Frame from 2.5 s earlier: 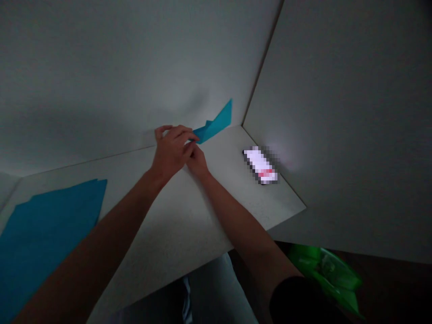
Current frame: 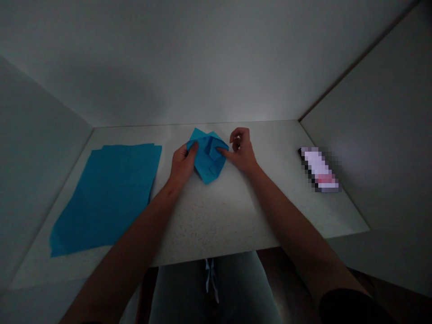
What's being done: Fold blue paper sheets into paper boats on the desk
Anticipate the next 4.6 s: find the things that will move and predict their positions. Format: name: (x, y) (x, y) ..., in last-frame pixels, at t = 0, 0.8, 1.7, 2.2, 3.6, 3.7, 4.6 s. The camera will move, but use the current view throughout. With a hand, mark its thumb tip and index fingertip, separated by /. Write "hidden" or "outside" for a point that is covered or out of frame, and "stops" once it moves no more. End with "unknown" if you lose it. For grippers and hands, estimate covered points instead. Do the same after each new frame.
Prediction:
blue folded paper sheet: (208, 155) (215, 154) (212, 152) (212, 155) (208, 156) (206, 157) (210, 142)
left hand: (198, 141)/(198, 153) (208, 150)/(207, 153) (200, 145)/(199, 147) (205, 151)/(206, 149) (198, 146)/(200, 137) (194, 145)/(197, 139) (171, 131)/(175, 137)
right hand: (217, 149)/(227, 135) (218, 151)/(223, 147) (225, 149)/(227, 149) (215, 152)/(215, 145) (220, 156)/(222, 157) (221, 155)/(223, 156) (251, 123)/(252, 130)

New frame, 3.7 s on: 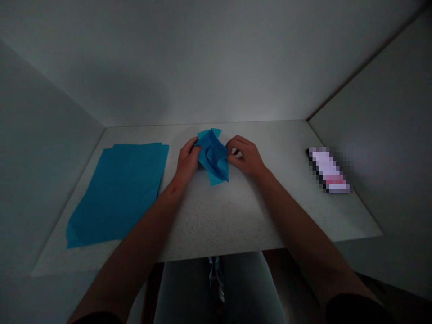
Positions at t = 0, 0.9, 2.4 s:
blue folded paper sheet: (213, 157) (216, 142) (136, 184)
left hand: (201, 145)/(204, 139) (179, 131)/(182, 137) (139, 169)/(126, 155)
right hand: (227, 154)/(229, 155) (258, 123)/(259, 129) (253, 132)/(251, 133)

